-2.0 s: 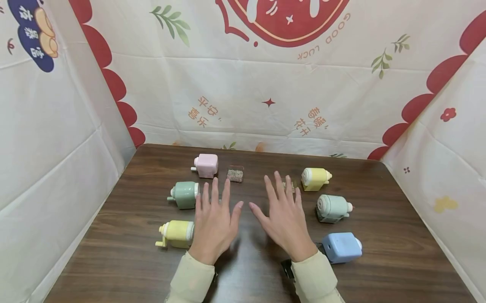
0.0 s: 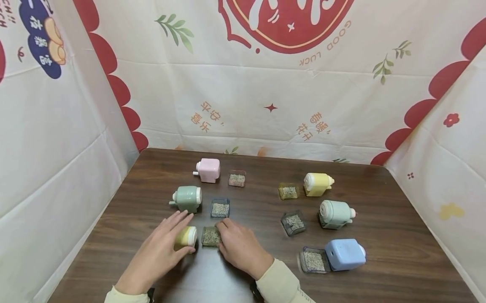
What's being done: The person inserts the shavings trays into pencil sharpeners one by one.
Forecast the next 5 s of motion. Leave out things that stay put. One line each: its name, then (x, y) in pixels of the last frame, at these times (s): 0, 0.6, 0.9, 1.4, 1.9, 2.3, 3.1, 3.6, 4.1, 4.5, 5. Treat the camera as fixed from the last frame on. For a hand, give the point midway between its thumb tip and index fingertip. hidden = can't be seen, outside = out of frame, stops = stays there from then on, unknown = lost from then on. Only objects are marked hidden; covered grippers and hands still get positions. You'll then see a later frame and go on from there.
clear yellowish shavings tray: (211, 237) (211, 237) (204, 241) (200, 242) (200, 241) (200, 243) (200, 243) (198, 243) hidden hidden hidden
right hand: (225, 236) (226, 236) (217, 241) (209, 241) (204, 237) (215, 236) (216, 253) (211, 253) (208, 251) (207, 253) (214, 224)

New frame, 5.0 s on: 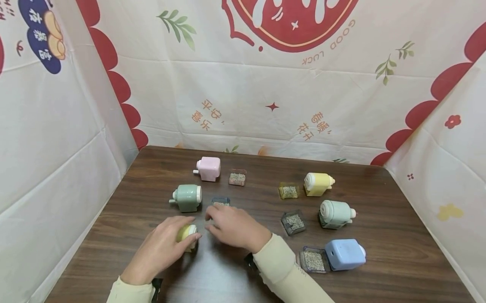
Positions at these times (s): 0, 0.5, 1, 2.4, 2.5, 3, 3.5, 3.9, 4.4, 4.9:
clear blue-gray shavings tray: (221, 201) (221, 201) (221, 201) (219, 208) (219, 208) (211, 206) (206, 204) (204, 201) stops
left hand: (205, 225) (204, 223) (202, 210) (202, 196) stops
right hand: (214, 223) (226, 192) (227, 204) (228, 205) (227, 205) (220, 203) (213, 201) (209, 199) (206, 201) (212, 195)

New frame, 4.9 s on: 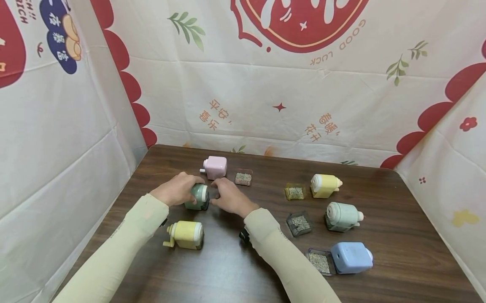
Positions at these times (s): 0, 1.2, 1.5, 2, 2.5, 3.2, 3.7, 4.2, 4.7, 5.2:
left hand: (209, 194) (209, 194) (209, 195) (209, 195) (209, 194) (215, 189) (219, 181) (224, 171) (227, 162) (226, 167)
right hand: (218, 194) (218, 206) (218, 206) (216, 208) (223, 203) (243, 173) (249, 173) stops

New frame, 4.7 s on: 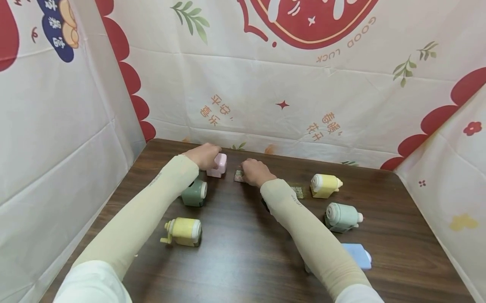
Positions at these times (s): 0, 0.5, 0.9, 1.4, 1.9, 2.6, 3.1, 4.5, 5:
clear pink shavings tray: (238, 176) (239, 175) (240, 176) (234, 175) (229, 173) (229, 171) (229, 173) hidden hidden
right hand: (251, 173) (250, 174) (249, 174) (243, 174) (237, 170) (235, 168) (243, 169) (240, 173) (239, 173)

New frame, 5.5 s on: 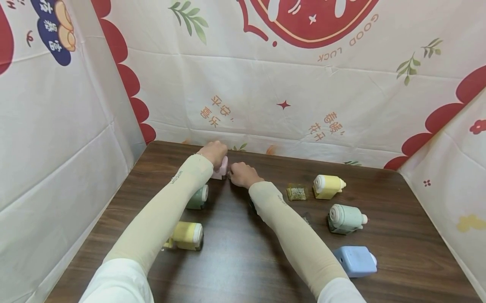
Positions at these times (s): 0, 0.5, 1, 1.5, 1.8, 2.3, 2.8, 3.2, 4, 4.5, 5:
clear dark-rimmed shavings tray: hidden hidden (321, 266) (321, 266) (321, 266) (321, 266) (321, 266) (325, 266) (326, 265) (331, 264) (335, 266)
left hand: (227, 165) (227, 163) (235, 164) (251, 155) (271, 171) (302, 215) (328, 257) (327, 266) (329, 265) (338, 265) (344, 264)
right hand: (239, 176) (240, 176) (251, 173) (279, 177) (301, 189) (334, 217) (350, 237) (356, 246) (358, 256) stops

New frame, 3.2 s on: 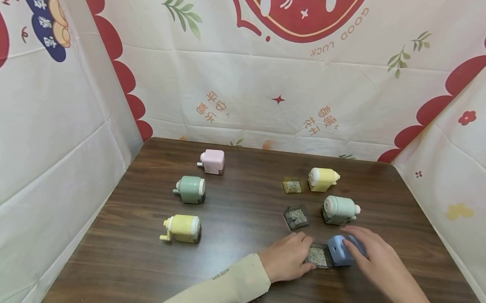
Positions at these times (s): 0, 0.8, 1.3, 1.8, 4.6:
left hand: (321, 255) (323, 254) (331, 254) (337, 253) (333, 266)
right hand: (349, 236) (351, 246) stops

